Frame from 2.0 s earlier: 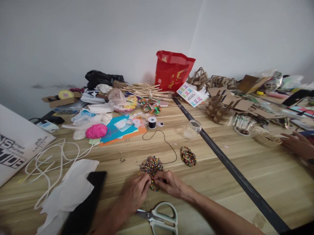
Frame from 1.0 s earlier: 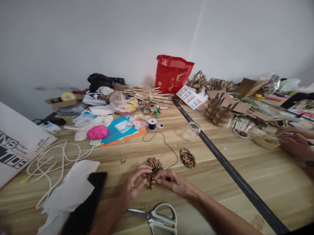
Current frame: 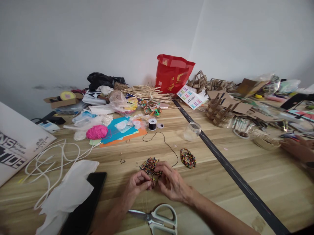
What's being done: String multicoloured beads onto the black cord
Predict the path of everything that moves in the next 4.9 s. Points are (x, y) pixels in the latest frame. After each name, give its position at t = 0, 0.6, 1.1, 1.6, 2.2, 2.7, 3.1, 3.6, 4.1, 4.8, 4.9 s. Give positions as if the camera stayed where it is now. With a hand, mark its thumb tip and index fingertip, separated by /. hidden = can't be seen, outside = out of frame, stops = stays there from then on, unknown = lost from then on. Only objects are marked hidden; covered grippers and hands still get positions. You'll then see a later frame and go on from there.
multicoloured bead bracelet: (154, 183) (152, 184) (154, 185) (154, 189) (154, 190) (157, 189) (154, 188) (153, 183) (154, 187) (151, 185) (150, 187)
right hand: (160, 183)/(154, 173) (156, 183)/(156, 184) (158, 182)/(156, 186) (154, 185)/(156, 187) (154, 182)/(157, 186) (153, 182)/(153, 184) (153, 189)/(154, 191) (155, 183)/(157, 185) (154, 185)/(156, 190) (155, 183)/(155, 188) (155, 182)/(154, 186)

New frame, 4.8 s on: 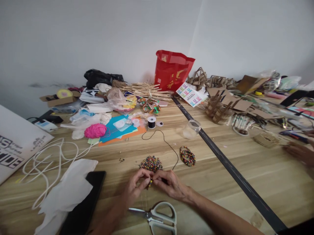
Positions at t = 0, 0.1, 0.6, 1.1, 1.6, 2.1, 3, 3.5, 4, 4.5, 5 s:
white-handled scissors: (154, 215) (154, 215) (154, 215) (154, 215) (154, 215) (151, 221) (153, 175) (153, 176) (154, 177) (158, 177) (160, 178)
multicoloured bead bracelet: (150, 183) (149, 186) (150, 183) (147, 185) (132, 182) (128, 178) (133, 178) (138, 181) (138, 181) (136, 179) (135, 174)
black cord: (177, 155) (177, 155) (177, 155) (177, 155) (177, 155) (176, 155) (170, 152) (171, 152) (172, 153) stops
left hand: (150, 179)/(150, 181) (152, 181)/(150, 181) (153, 187)/(152, 184) (147, 182)/(148, 182) (139, 171)/(137, 173) (135, 168)/(134, 169) (139, 169)/(137, 169) (144, 174)/(144, 174) (144, 174)/(144, 175) (139, 170)/(139, 170) (139, 170)/(137, 168)
right hand: (154, 182)/(154, 186) (154, 181)/(153, 185) (155, 179)/(156, 183) (155, 179)/(156, 181) (156, 214)/(154, 206) (159, 220)/(155, 219) (154, 186)/(151, 166) (156, 183)/(150, 168) (156, 185)/(150, 169) (154, 187)/(151, 176) (159, 187)/(158, 187)

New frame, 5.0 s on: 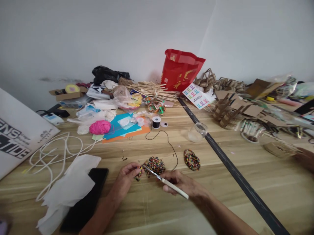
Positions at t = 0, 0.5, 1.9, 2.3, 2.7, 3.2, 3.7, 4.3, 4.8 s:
white-handled scissors: (164, 181) (162, 182) (156, 193) (149, 201) (152, 203) (152, 203) (152, 203) (145, 206) (146, 209)
multicoloured bead bracelet: (138, 174) (141, 176) (131, 164) (139, 168) (151, 179) (158, 176) (193, 158) (192, 160) (192, 160)
left hand: (142, 170)/(140, 168) (146, 174)/(145, 173) (132, 162)/(131, 158) (140, 167)/(140, 163) (149, 176)/(150, 170) (152, 178)/(154, 175) (147, 177)/(148, 183) (146, 171)/(146, 175) (137, 166)/(142, 162)
right hand: (163, 190)/(161, 190) (160, 195)/(159, 188) (159, 199)/(157, 191) (153, 211)/(146, 200) (155, 190)/(155, 180) (165, 179)/(163, 179) (199, 154)/(198, 158) (154, 198)/(153, 188) (159, 209)/(155, 201)

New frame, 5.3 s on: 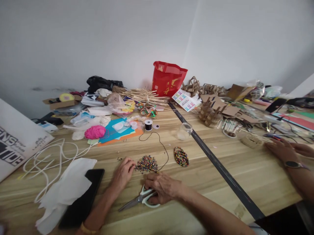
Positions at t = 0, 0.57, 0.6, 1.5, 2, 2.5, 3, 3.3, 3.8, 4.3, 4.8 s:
left hand: (133, 165)/(137, 166) (134, 165)/(136, 167) (134, 164)/(136, 167) (134, 160)/(132, 170) (139, 165)/(137, 171) (148, 176)/(147, 182) (147, 177)/(147, 183) (147, 177)/(147, 183) (147, 177)/(147, 183) (140, 167)/(138, 176) (129, 160)/(130, 162)
right hand: (150, 202)/(147, 190) (150, 200)/(147, 191) (151, 200)/(147, 191) (150, 197)/(148, 191) (147, 191)/(148, 184) (150, 181)/(145, 180) (148, 180)/(145, 181) (148, 179)/(146, 181) (148, 179)/(146, 180) (147, 186)/(145, 186) (152, 196)/(148, 192)

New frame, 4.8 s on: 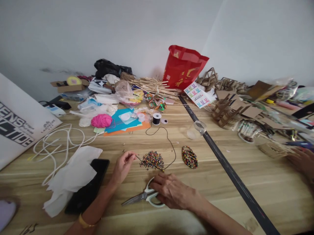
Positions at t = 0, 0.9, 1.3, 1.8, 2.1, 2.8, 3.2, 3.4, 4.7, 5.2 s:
white-handled scissors: (146, 195) (149, 202) stops
black cord: (175, 153) (175, 153) (175, 153) (175, 153) (174, 153) (174, 152) (174, 151) (174, 151) (179, 154) (181, 157)
left hand: (135, 155)/(136, 157) (138, 160)/(140, 163) (138, 161)/(139, 165) (137, 161)/(138, 165) (138, 160)/(138, 162) (142, 165)/(141, 160) (146, 185)/(148, 177) (147, 186)/(151, 179) (148, 181)/(142, 186) (153, 182)/(148, 187)
right hand: (157, 197)/(154, 192) (157, 197)/(156, 194) (163, 170)/(162, 169) (162, 170)/(161, 170) (161, 170)/(160, 171) (164, 163)/(163, 164) (172, 152)/(171, 160) (173, 152)/(171, 159) (181, 147)/(180, 155) (157, 181)/(155, 173)

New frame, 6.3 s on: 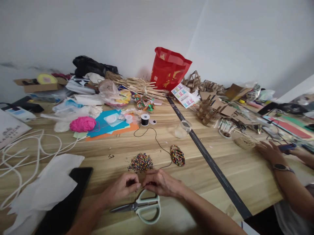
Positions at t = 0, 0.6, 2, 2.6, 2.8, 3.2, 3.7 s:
pile of loose multicoloured beads: (141, 162) (141, 162) (143, 162) (139, 168) (138, 170) stops
left hand: (141, 185)/(135, 190) (143, 172)/(144, 174) (141, 163)/(142, 151) (139, 168)/(142, 155) (137, 171)/(139, 157) (135, 172)/(139, 158) (135, 169)/(137, 157)
right hand: (145, 188)/(143, 190) (163, 160)/(164, 161) (150, 161)/(147, 161) (142, 166)/(137, 162) (140, 167)/(135, 166) stops

